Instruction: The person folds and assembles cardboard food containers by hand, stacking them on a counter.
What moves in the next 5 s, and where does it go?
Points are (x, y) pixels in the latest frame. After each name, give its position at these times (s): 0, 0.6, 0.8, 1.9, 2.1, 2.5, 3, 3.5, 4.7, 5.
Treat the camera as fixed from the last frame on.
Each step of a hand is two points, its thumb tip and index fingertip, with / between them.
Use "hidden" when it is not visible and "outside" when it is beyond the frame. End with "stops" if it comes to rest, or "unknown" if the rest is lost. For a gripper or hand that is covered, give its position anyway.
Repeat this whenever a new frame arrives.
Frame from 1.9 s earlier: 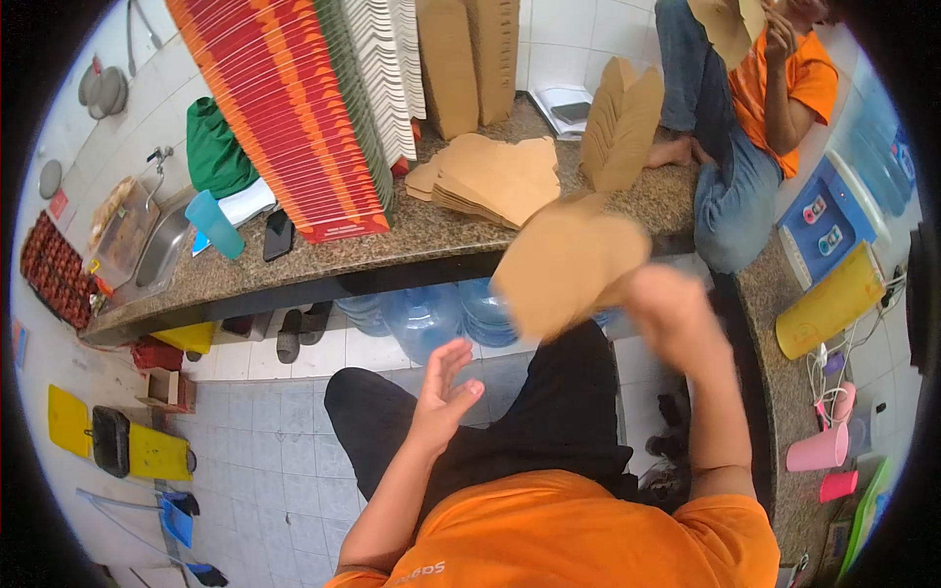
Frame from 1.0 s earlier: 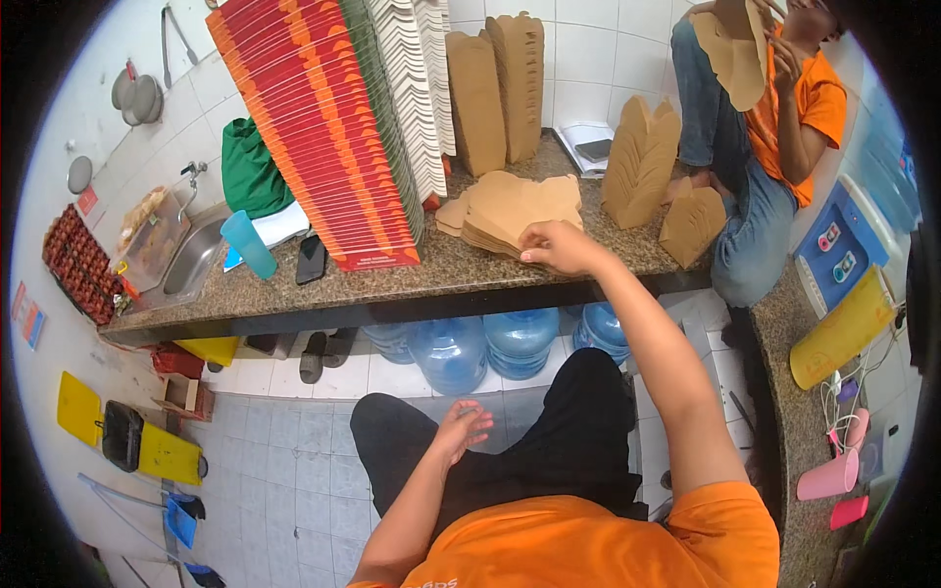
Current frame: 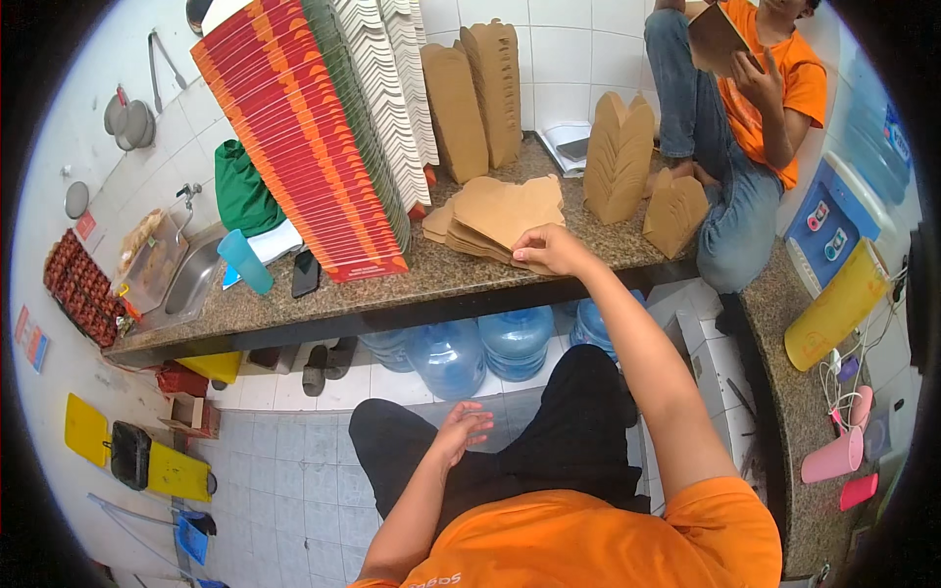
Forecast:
brown cardboard food container blank: (507, 210) (513, 194) (518, 269) (477, 372) (457, 354) (504, 405) (490, 450) (476, 467) (479, 399) (453, 388)
left hand: (480, 415)/(480, 407) (475, 418)/(471, 404) (491, 427)/(468, 407) (463, 439)/(465, 432) (471, 430)/(473, 436) (482, 419)/(459, 403) (487, 440)/(486, 395) (486, 469)/(486, 440) (462, 433)/(457, 420) (471, 446)/(440, 418)
right hand: (519, 256)/(519, 253) (536, 225)/(532, 222) (556, 313)/(552, 307) (501, 441)/(491, 426) (500, 424)/(491, 417) (520, 413)/(524, 400) (525, 433)/(520, 431) (522, 470)/(544, 461) (492, 437)/(488, 422) (495, 420)/(489, 423)

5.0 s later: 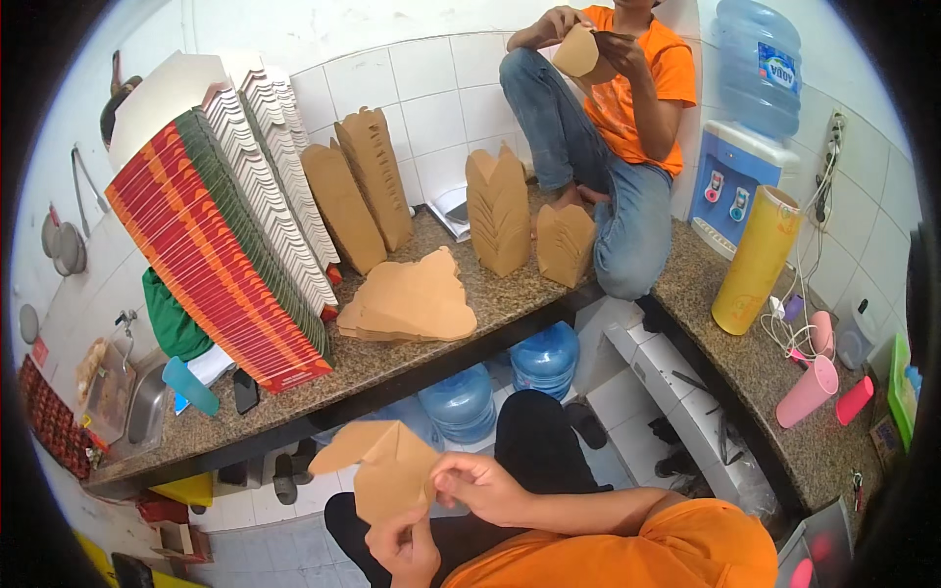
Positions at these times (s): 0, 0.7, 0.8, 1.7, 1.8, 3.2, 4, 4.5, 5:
brown cardboard food container blank: (382, 470) (391, 485) (389, 495) (410, 468) (405, 475) (401, 507) (451, 522) (464, 529) (470, 519)
left hand: (423, 516)/(384, 498) (407, 511)/(396, 489) (408, 513)/(395, 488) (409, 503)/(376, 469) (421, 500)/(380, 468) (416, 510)/(415, 487) (453, 532)/(454, 508) (465, 559)/(472, 538) (445, 534)/(419, 510)
right hand: (435, 488)/(430, 492) (442, 500)/(444, 478) (446, 496)/(449, 467) (479, 490)/(501, 478) (466, 469)/(470, 438) (440, 493)/(455, 494) (459, 499)/(454, 494) (494, 540)/(500, 532) (496, 525)/(524, 506)

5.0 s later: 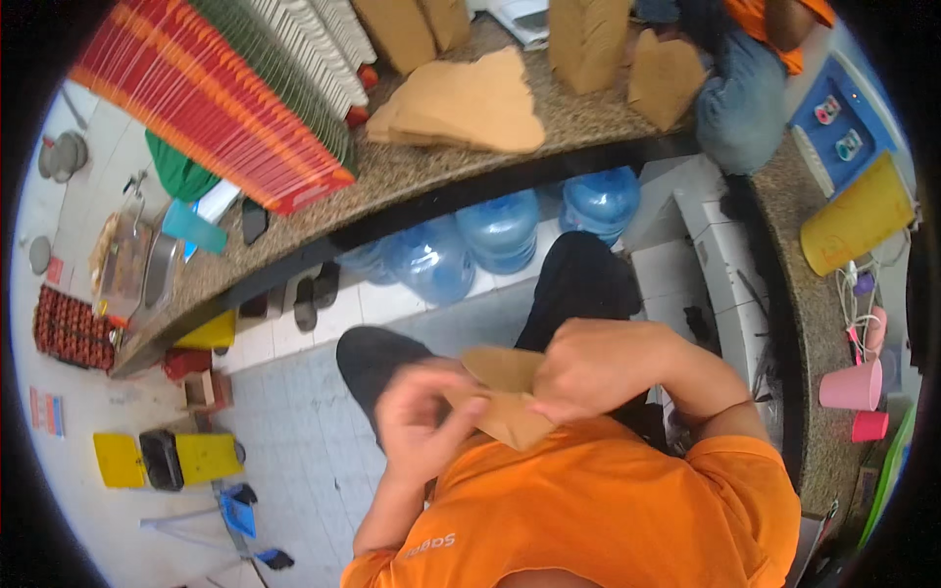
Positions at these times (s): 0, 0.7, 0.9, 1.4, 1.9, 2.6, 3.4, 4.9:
short stack of nested brown cardboard containers: (665, 79) (663, 95) (590, 133) (537, 373) (502, 301) (661, 47) stops
brown cardboard food container blank: (503, 394) (400, 334) (437, 313) (470, 373) (449, 319) hidden hidden hidden
brown cardboard food container blank: (466, 101) (466, 101) (466, 101) (466, 101) (466, 101) (466, 101) (443, 45) (428, 263)
left hand: (469, 409)/(443, 371) (341, 349)/(387, 299) (382, 335)/(433, 301) (456, 354)/(473, 318) (427, 316)/(463, 291) (461, 318)/(463, 314) (468, 322)/(448, 305) (427, 379)/(380, 314)
right hand: (533, 409)/(569, 389) (672, 102)/(671, 73) (633, 177)/(646, 148) (605, 439)/(554, 420) (542, 393)/(516, 354) (575, 58)/(578, 38) (506, 70)/(499, 63) (495, 340)/(490, 333)

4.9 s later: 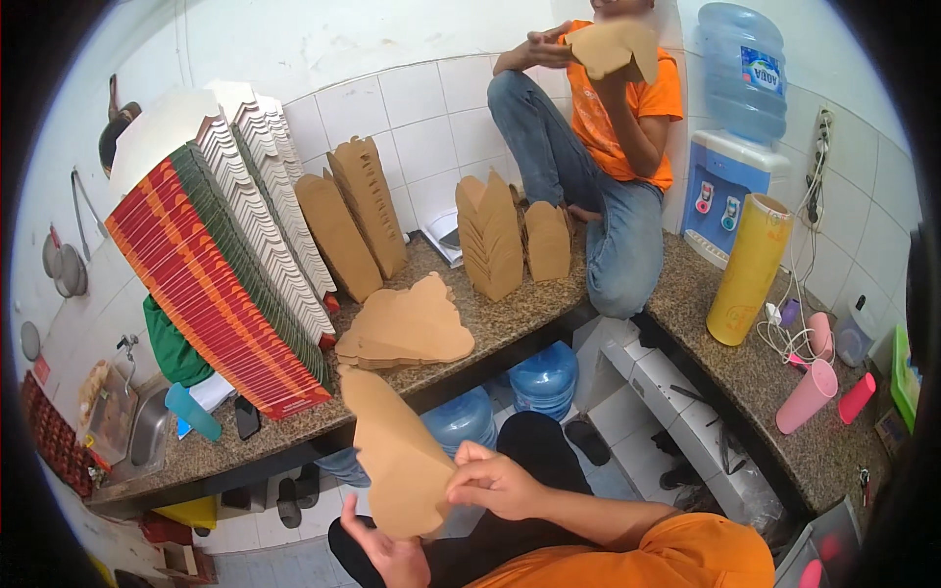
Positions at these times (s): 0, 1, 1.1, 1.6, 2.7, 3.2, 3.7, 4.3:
brown cardboard food container blank: (397, 453) (435, 517) (433, 523) (435, 531) (424, 478) (381, 479) (394, 505) (401, 507)
left hand: (408, 531)/(366, 492) (420, 519)/(418, 498) (434, 514)/(423, 493) (447, 529)/(443, 502) (427, 515)/(413, 498) (436, 528)/(389, 525) (413, 515)/(402, 494) (434, 525)/(423, 497)
right hand: (454, 498)/(450, 496) (453, 503)/(457, 498) (453, 498)/(454, 494) (482, 524)/(470, 521) (441, 502)/(433, 472) (441, 500)/(437, 499) (444, 494)/(452, 494) (451, 512)/(463, 526)

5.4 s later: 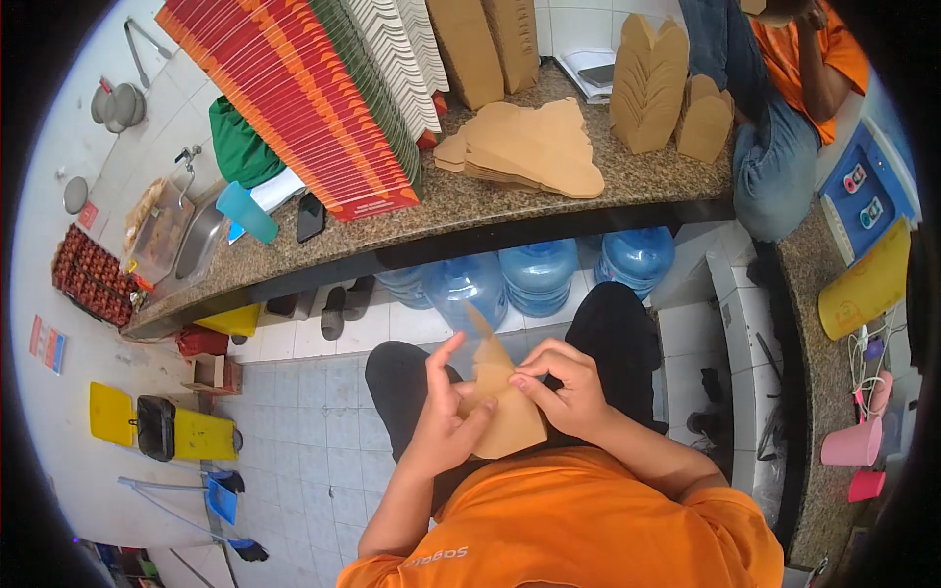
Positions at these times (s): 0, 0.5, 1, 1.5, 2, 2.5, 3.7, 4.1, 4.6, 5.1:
short stack of nested brown cardboard containers: (704, 121) (704, 121) (704, 121) (704, 121) (704, 121) (704, 121) (704, 121) (718, 105) (707, 139) (606, 304)
brown cardboard food container blank: (500, 397) (491, 384) (482, 342) (466, 361) (490, 390) (512, 424) (488, 368) (480, 359) (488, 371) (509, 371)
left hand: (491, 404)/(455, 335) (490, 395)/(472, 363) (468, 386)/(437, 338) (476, 380)/(466, 344) (490, 403)/(489, 380) (508, 448)/(513, 406) (422, 381)/(458, 336) (418, 376)/(475, 343) (414, 361)/(478, 338) (460, 339)/(526, 340)
right hand: (517, 386)/(517, 364) (506, 395)/(511, 385) (519, 378)/(525, 371) (524, 367)/(527, 370) (518, 385)/(523, 363) (538, 407)/(535, 398) (540, 420)/(557, 405) (685, 124)/(699, 91) (712, 173)/(710, 173) (675, 367)/(661, 365)

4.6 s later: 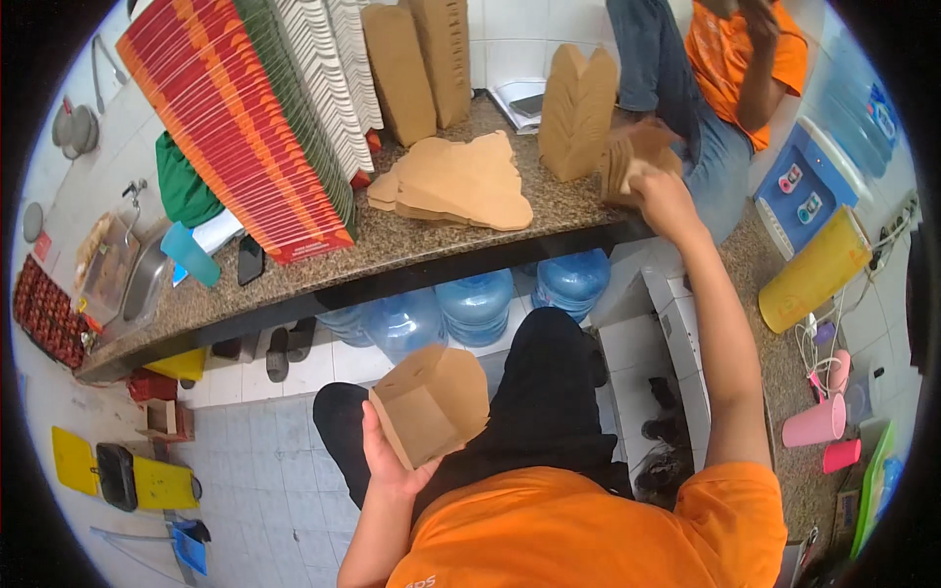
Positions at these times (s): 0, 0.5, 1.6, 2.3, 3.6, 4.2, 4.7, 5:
short stack of nested brown cardboard containers: (638, 162) (541, 335) (523, 416) (494, 361) (642, 159) stops
brown cardboard food container blank: (431, 404) (451, 403) (447, 415) (422, 380) hidden hidden hidden hidden
brown cardboard food container blank: (460, 179) (460, 179) (460, 179) (460, 179) (460, 179) (459, 169) (436, 144) (447, 331)
left hand: (358, 398)/(418, 373) (401, 375)/(465, 372) (456, 423)/(450, 373) (380, 365)/(404, 337) (441, 383)/(440, 376) (443, 385)/(442, 380) (429, 382)/(395, 362) (400, 392)/(335, 349)
right hand: (643, 194)/(640, 195) (610, 386)/(595, 385) (517, 452)/(493, 425) (513, 411)/(505, 398) (467, 217)/(471, 189) (466, 210)/(464, 210) (481, 166)/(485, 160) (522, 305)/(516, 297)

